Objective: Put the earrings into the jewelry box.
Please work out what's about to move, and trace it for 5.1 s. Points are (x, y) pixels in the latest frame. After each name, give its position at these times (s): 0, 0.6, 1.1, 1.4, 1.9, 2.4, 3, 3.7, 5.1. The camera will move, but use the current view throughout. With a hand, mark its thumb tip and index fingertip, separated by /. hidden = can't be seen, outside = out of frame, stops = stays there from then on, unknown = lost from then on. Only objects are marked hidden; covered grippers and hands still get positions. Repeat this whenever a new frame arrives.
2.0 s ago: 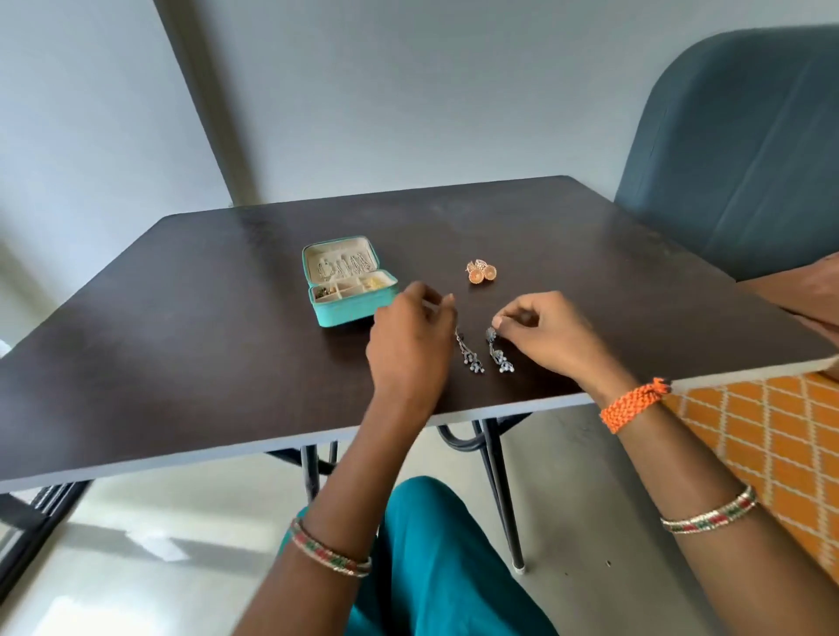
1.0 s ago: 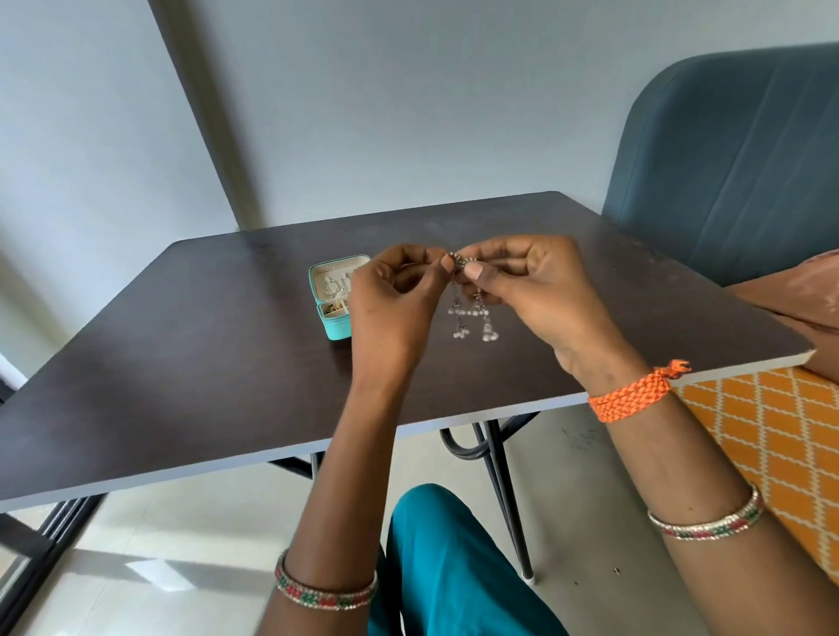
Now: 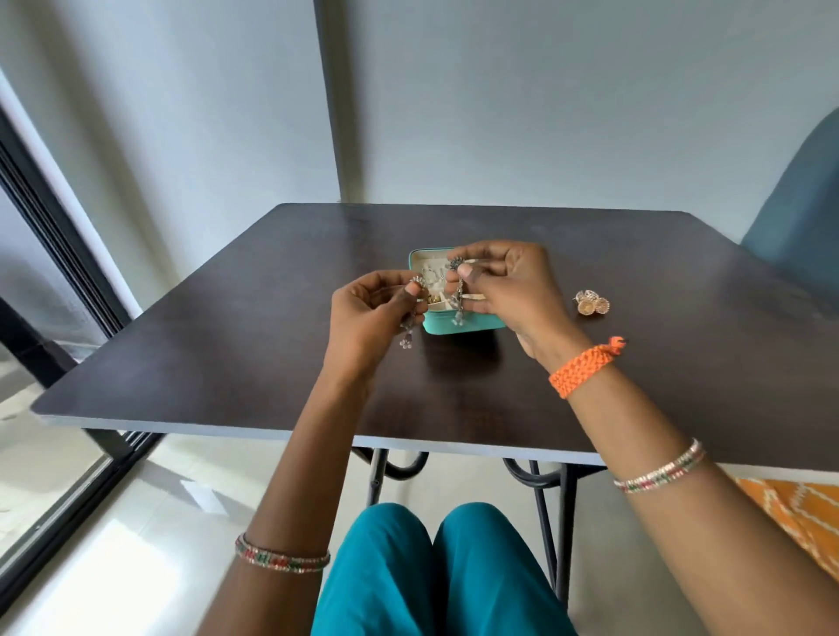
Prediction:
silver dangling earring: (410, 316) (410, 309) (431, 339) (432, 340) (433, 332) hidden hidden hidden hidden
silver dangling earring: (458, 294) (439, 318) (450, 326) (457, 331) (452, 337) hidden hidden hidden hidden
left hand: (415, 288)/(420, 284) (411, 282)/(415, 281) (430, 311)/(433, 306) (432, 311)/(434, 306) (436, 300)/(438, 295) (457, 300)/(462, 293) (477, 303)/(474, 301) (453, 324)/(434, 320) (590, 296)/(589, 297)
right hand: (463, 273)/(451, 263) (445, 300)/(430, 291) (454, 315)/(446, 310) (456, 323)/(450, 318) (462, 328)/(466, 317) (464, 320)/(475, 314) (470, 318)/(477, 312) (471, 315)/(478, 311) (603, 285)/(603, 289)

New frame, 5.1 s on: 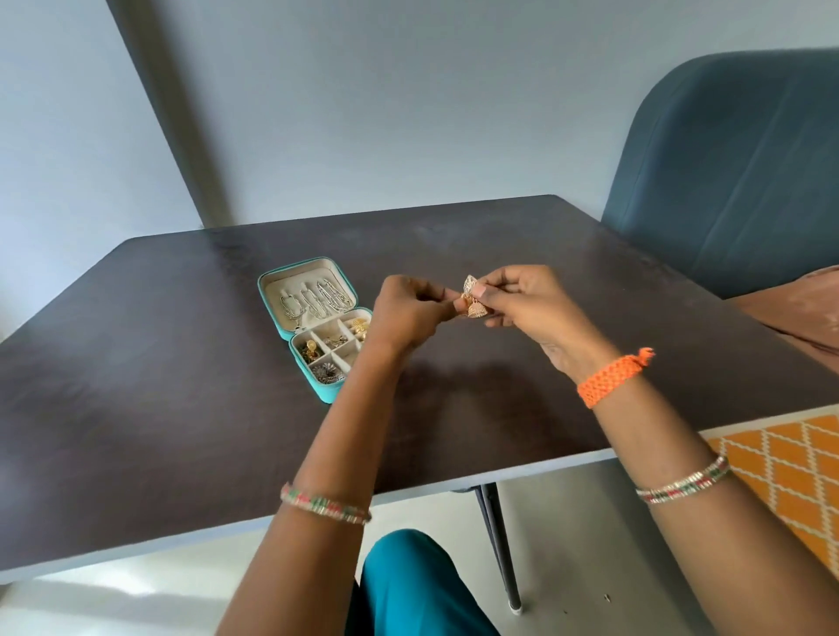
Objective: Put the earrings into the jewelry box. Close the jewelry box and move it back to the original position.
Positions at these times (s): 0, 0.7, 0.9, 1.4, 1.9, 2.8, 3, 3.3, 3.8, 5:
teal jewelry box: (321, 330) (321, 330) (321, 330) (321, 330) (321, 330) (321, 330) (321, 330) (321, 329) (320, 331) (355, 322)
gold bell-shaped earring: (461, 302) (352, 385) (348, 380) (336, 382) (312, 363) (324, 348) (333, 344) (357, 332) (351, 358) hidden
gold bell-shaped earring: (476, 298) (401, 370) (376, 379) (380, 364) (351, 344) (330, 375) (330, 375) hidden hidden hidden
left hand: (461, 302)/(459, 304) (338, 362)/(362, 347) (340, 359)/(357, 355) (327, 361)/(331, 358) (300, 346)/(306, 349) (316, 333)/(320, 337) (320, 323)/(328, 332) (349, 344)/(325, 330) (331, 358)/(311, 349) (304, 311)/(305, 286)
right hand: (471, 289)/(471, 294) (399, 343)/(400, 360) (383, 355)/(376, 364) (389, 346)/(382, 344) (359, 338)/(357, 339) (335, 331)/(335, 332) (335, 328)/(340, 324) (355, 325)/(360, 322) (339, 353)/(346, 348) (377, 292)/(383, 283)

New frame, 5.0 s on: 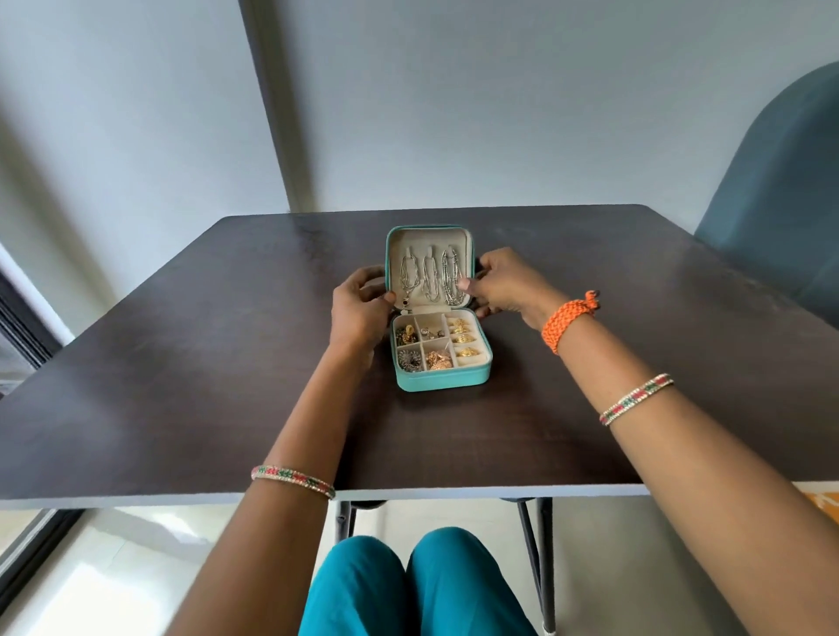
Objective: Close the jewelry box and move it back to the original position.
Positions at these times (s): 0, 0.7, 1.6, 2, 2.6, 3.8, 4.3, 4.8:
teal jewelry box: (437, 315) (442, 339) (441, 342) (435, 343) (449, 343) (451, 345) (454, 340) (456, 339)
left hand: (387, 298)/(391, 274) (391, 316)/(407, 308) (381, 320)/(411, 309) (378, 311)/(381, 318) (379, 351)/(377, 367) (426, 366)/(438, 350) (449, 361)/(449, 328) (443, 364)/(448, 329)
right hand: (458, 287)/(463, 279) (501, 337)/(464, 297) (444, 387)/(468, 321) (444, 387)/(462, 318) (461, 363)/(456, 306) (463, 372)/(468, 378) (515, 331)/(516, 336) (463, 299)/(455, 294)

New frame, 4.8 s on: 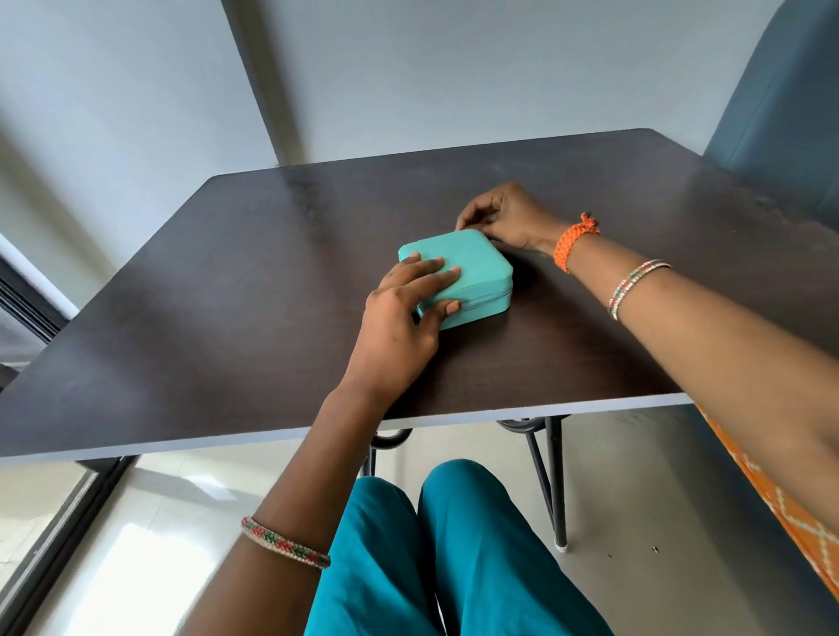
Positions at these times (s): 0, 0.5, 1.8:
teal jewelry box: (460, 277) (459, 275) (303, 161)
left hand: (449, 300)/(451, 265) (452, 293)/(433, 250) (272, 175)/(286, 164)
right hand: (464, 237)/(456, 233) (494, 237)/(473, 227) (321, 153)/(328, 172)

